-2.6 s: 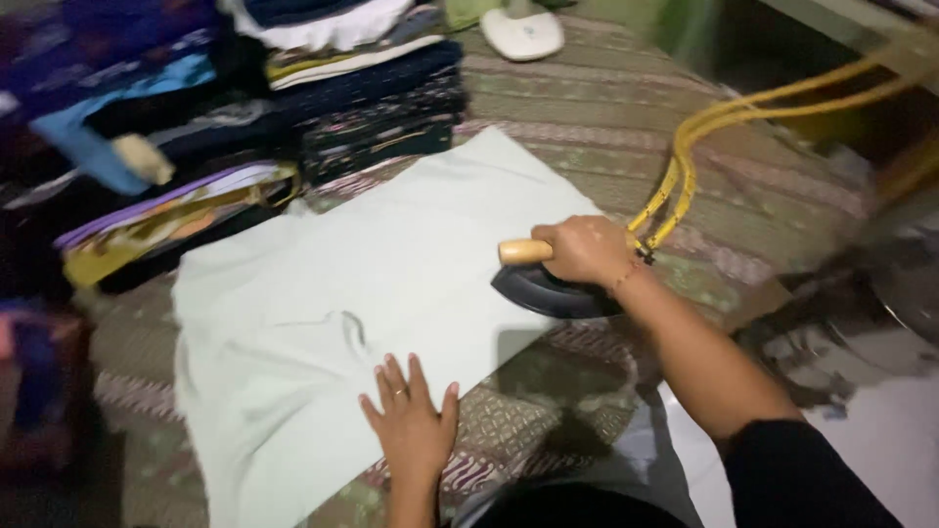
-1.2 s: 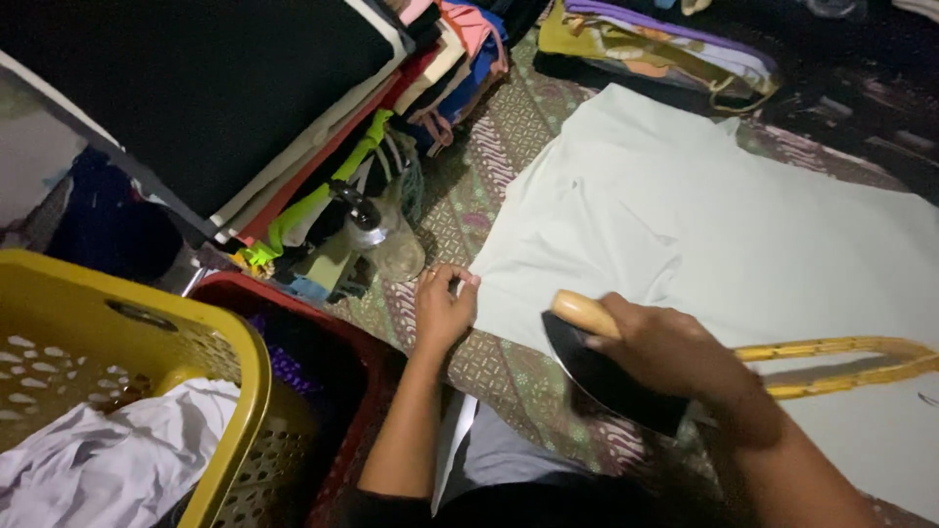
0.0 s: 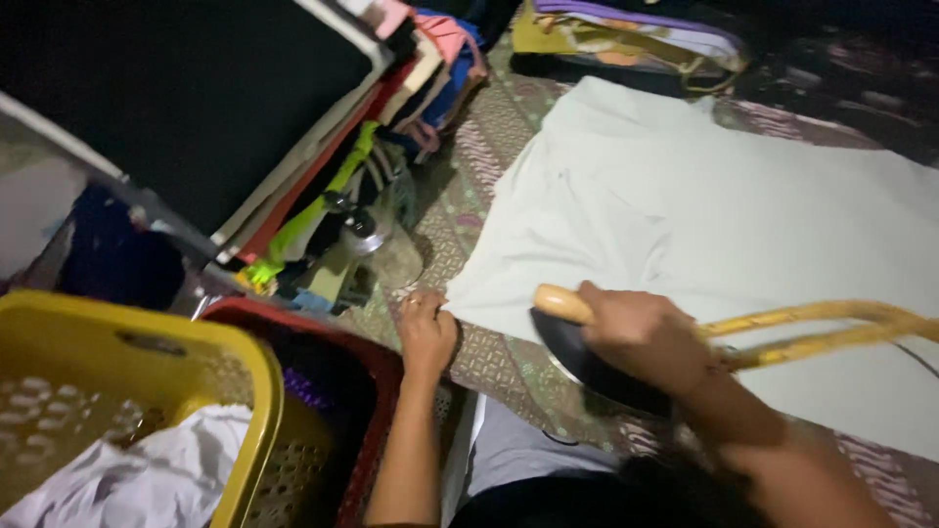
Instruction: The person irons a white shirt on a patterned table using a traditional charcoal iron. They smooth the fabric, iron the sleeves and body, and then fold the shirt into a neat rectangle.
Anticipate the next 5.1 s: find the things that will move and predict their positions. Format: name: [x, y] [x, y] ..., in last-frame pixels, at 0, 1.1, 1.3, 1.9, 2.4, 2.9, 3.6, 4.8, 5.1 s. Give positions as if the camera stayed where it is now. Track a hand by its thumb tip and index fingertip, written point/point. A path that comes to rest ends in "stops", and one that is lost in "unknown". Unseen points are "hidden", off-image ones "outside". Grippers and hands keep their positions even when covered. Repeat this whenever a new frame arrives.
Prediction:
black iron with wooden handle: [605, 352] outside outside outside outside outside stops
white shirt: [697, 242] [779, 256] [779, 256] [779, 256] [779, 256] [774, 271] [788, 280] [790, 259] [779, 254]
left hand: [442, 315]/[447, 308] [672, 354]/[660, 298] [670, 352]/[655, 298] [668, 351]/[656, 297] [696, 356]/[672, 300] [608, 309]/[603, 283] [563, 285]/[559, 276] [549, 169]/[524, 154] [525, 164]/[506, 175]
right hand: [577, 315]/[589, 304] outside outside outside outside [633, 215]/[642, 200] [670, 336]/[683, 315] [787, 353]/[808, 328] [793, 350]/[807, 331]

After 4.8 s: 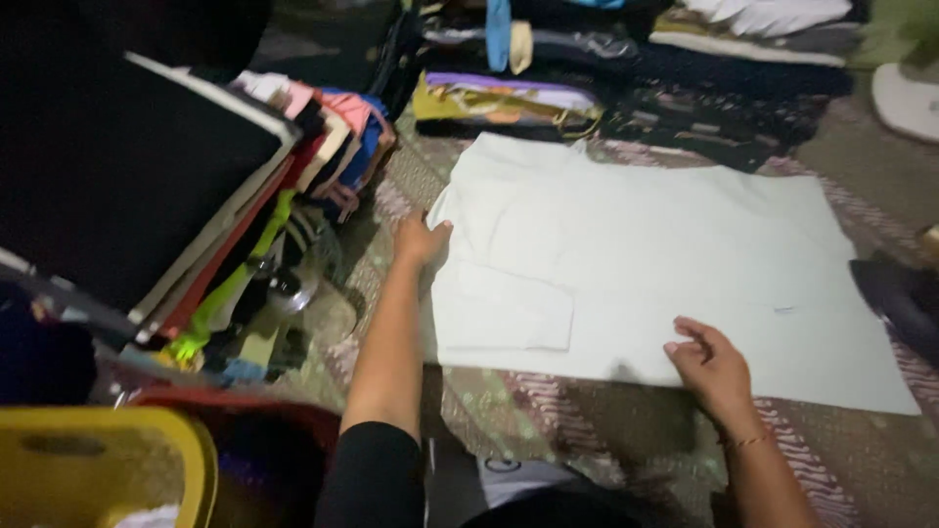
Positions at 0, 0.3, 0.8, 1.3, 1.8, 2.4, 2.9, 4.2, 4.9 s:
white shirt: [646, 271] [642, 267] [639, 261] [625, 247] [620, 244] [626, 291] [628, 307] [620, 302] [615, 289]
left hand: [446, 220]/[423, 209] [426, 217]/[411, 230] [457, 184]/[436, 189] [467, 166]/[464, 171] [467, 165]/[468, 166] [438, 268]/[433, 258] [452, 255]/[438, 258] [441, 226]/[421, 209] [424, 215]/[413, 215]
right hand: [667, 351]/[680, 325] [673, 347]/[681, 328] [749, 243]/[740, 234] [780, 190]/[775, 184] [795, 198]/[799, 195] [827, 345]/[826, 337] [776, 318]/[785, 310] [607, 311]/[615, 295] [777, 260]/[768, 250]

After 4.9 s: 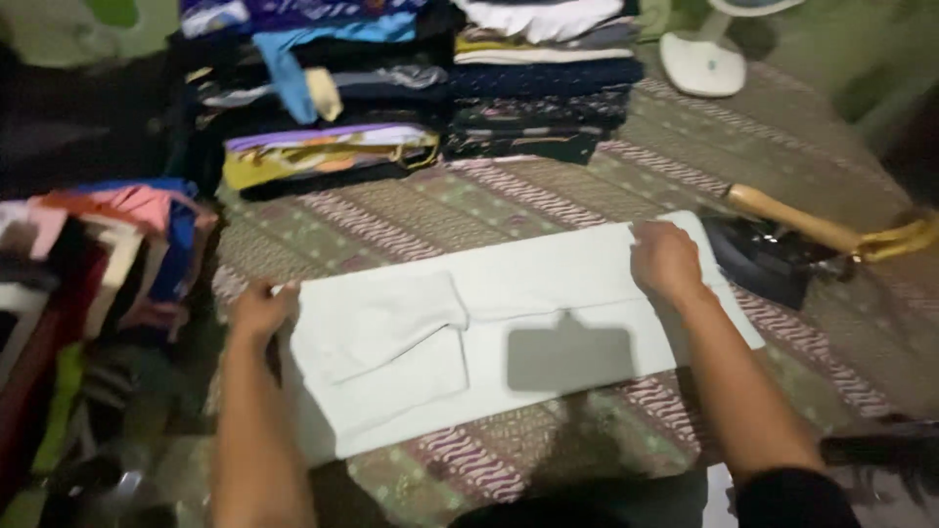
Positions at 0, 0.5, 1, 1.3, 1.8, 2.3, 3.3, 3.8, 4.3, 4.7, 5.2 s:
white shirt: [514, 330] [503, 332] [514, 332] [502, 326] [504, 329] [542, 325] [521, 336] [511, 333] [515, 311] [508, 316] [526, 307]
left hand: [291, 288]/[279, 291] [276, 303]/[269, 304] [290, 304]/[287, 294] [272, 297]/[271, 297] [312, 287]/[301, 283] [380, 338]/[357, 321] [319, 384]/[316, 368] [325, 349]/[300, 341] [290, 278]/[284, 290] [284, 285]/[278, 285] [311, 335]/[302, 352]
right hand: [645, 244]/[635, 235] [703, 183]/[705, 182] [698, 208]/[714, 190] [680, 217]/[671, 202] [686, 237]/[690, 222] [631, 318]/[636, 287] [464, 325]/[452, 311] [483, 318]/[478, 298] [657, 237]/[649, 210] [660, 217]/[660, 205] [633, 308]/[643, 278]

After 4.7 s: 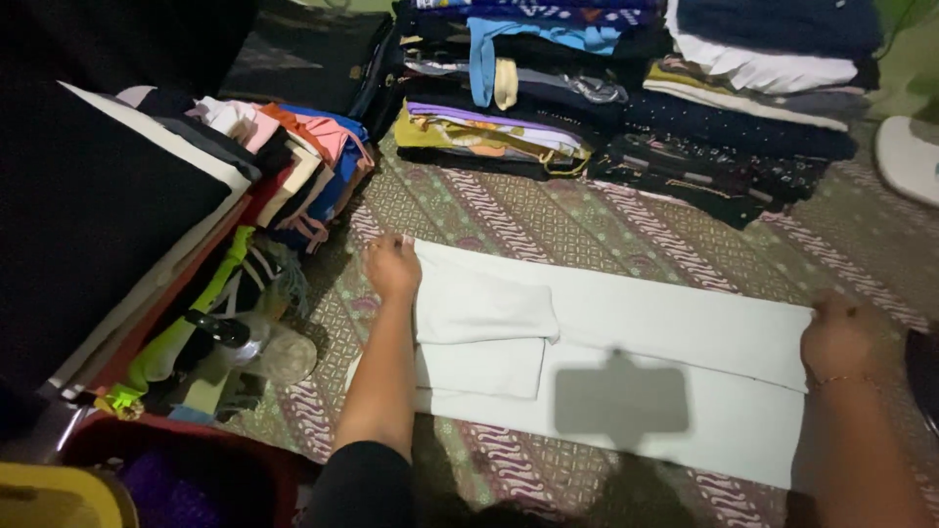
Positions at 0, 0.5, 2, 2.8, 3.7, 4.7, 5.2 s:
white shirt: [602, 352] [630, 358] [636, 387] [626, 404] [611, 380] stops
left hand: [407, 243]/[401, 241] [416, 297]/[402, 309] [472, 312]/[452, 276] [446, 365]/[461, 342] [493, 337]/[466, 291] [572, 360]/[564, 317] [563, 361]/[560, 322]
right hand: [823, 314]/[828, 301] [755, 403]/[779, 375] [752, 419]/[768, 406] [574, 347]/[557, 333] [502, 366]/[528, 315] [805, 403]/[834, 374] [812, 362]/[821, 337]

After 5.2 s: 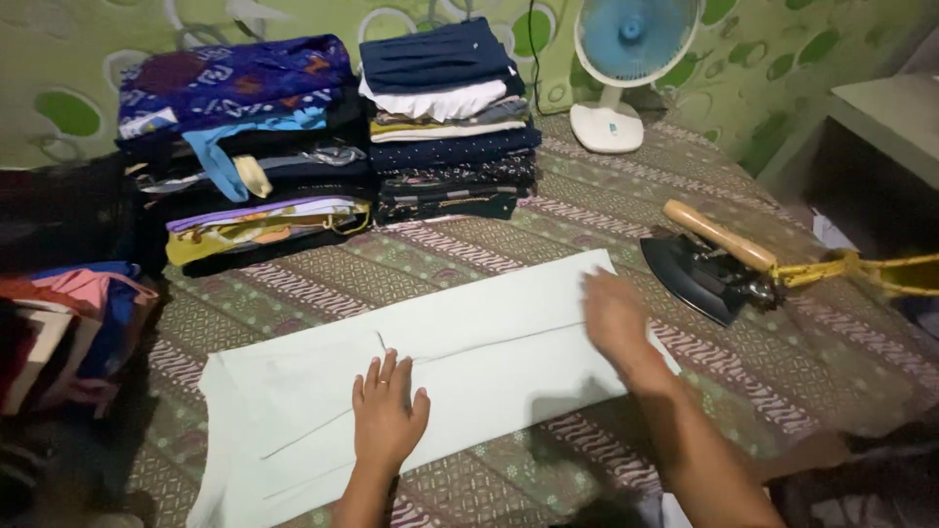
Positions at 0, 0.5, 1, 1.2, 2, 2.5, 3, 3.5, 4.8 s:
black iron with wooden handle: [707, 268] [707, 268] [713, 301] [707, 297] [599, 265] [545, 312] [429, 330] [486, 310] [428, 340]
left hand: [421, 394]/[405, 362] [420, 395]/[401, 362] [422, 396]/[406, 365] [423, 399]/[406, 366] [423, 399]/[405, 368] [422, 402]/[403, 365] [419, 400]/[393, 365] [430, 397]/[404, 359] [423, 396]/[379, 358]
right hand: [590, 298]/[586, 277] [616, 241]/[625, 218] [729, 271]/[744, 263] [729, 276]/[742, 273] [622, 237]/[626, 232] [559, 291]/[556, 278] [433, 307]/[432, 296] [487, 275]/[488, 266] [428, 315]/[427, 303]

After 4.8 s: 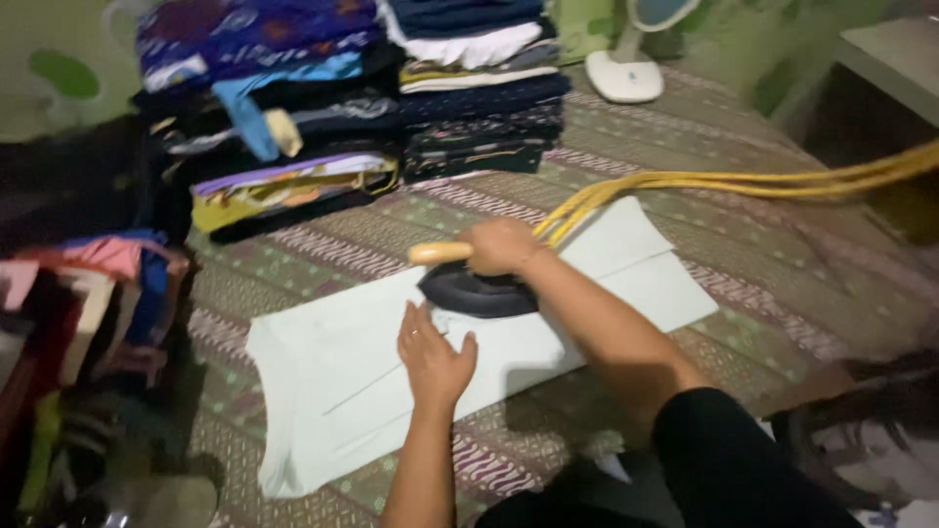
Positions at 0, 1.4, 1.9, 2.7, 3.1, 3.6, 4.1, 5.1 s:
black iron with wooden handle: [478, 283] [653, 315] [522, 345] [674, 295] [671, 312] [514, 347] [562, 396] [503, 287]
left hand: [470, 340]/[425, 305] [457, 339]/[442, 315] [428, 326]/[435, 309] [476, 346]/[442, 309] [465, 334]/[440, 306] [415, 390]/[383, 370] [424, 401]/[393, 375] [422, 427]/[379, 405]
right hand: [471, 261]/[467, 250] [669, 299]/[660, 285] [526, 327]/[517, 311] [691, 282]/[691, 267] [697, 304]/[686, 276] [511, 329]/[510, 306] [569, 376]/[555, 358] [522, 264]/[513, 236]

